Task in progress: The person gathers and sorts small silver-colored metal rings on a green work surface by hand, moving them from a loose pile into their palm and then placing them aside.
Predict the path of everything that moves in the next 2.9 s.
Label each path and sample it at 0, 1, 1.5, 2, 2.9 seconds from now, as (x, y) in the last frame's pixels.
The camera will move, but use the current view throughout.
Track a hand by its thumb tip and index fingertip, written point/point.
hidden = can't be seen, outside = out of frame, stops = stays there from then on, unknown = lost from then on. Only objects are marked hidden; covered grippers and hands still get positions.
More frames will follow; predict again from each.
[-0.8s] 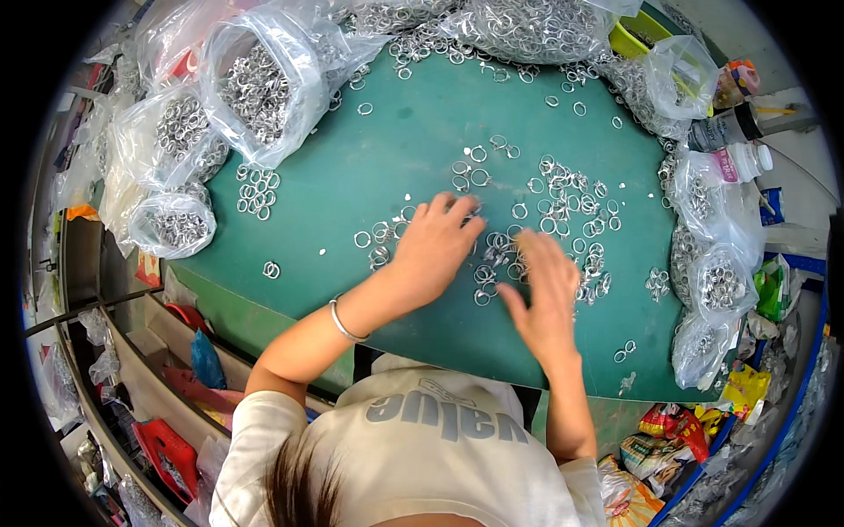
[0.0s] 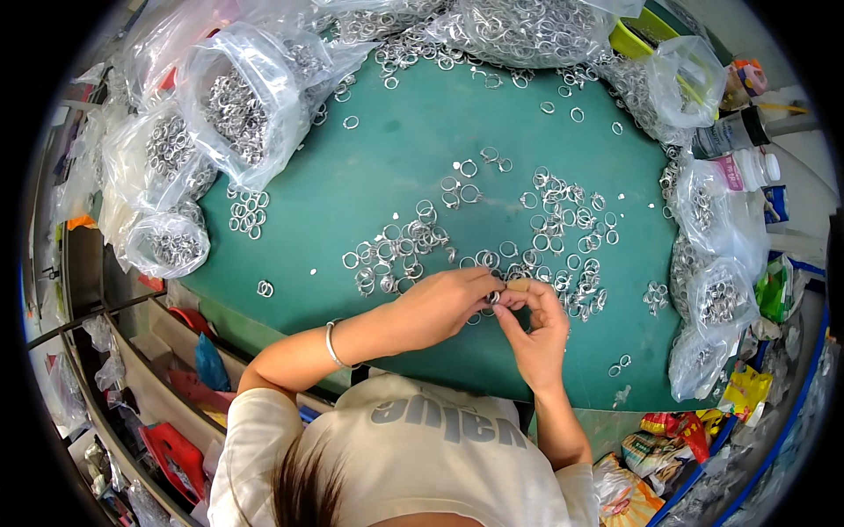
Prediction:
small bunch of silver rings: (493, 298) (498, 251) hidden hidden (552, 222)
silver ring: hidden (538, 242) (571, 303) hidden hidden
left hand: (482, 303)/(504, 279) (492, 261)/(499, 251) (539, 245)/(530, 255) (559, 226)/(558, 211) (561, 229)/(572, 217)
right hand: (499, 307)/(510, 285) (549, 260)/(546, 245) (548, 306)/(557, 300) (587, 253)/(599, 242) (605, 246)/(615, 240)

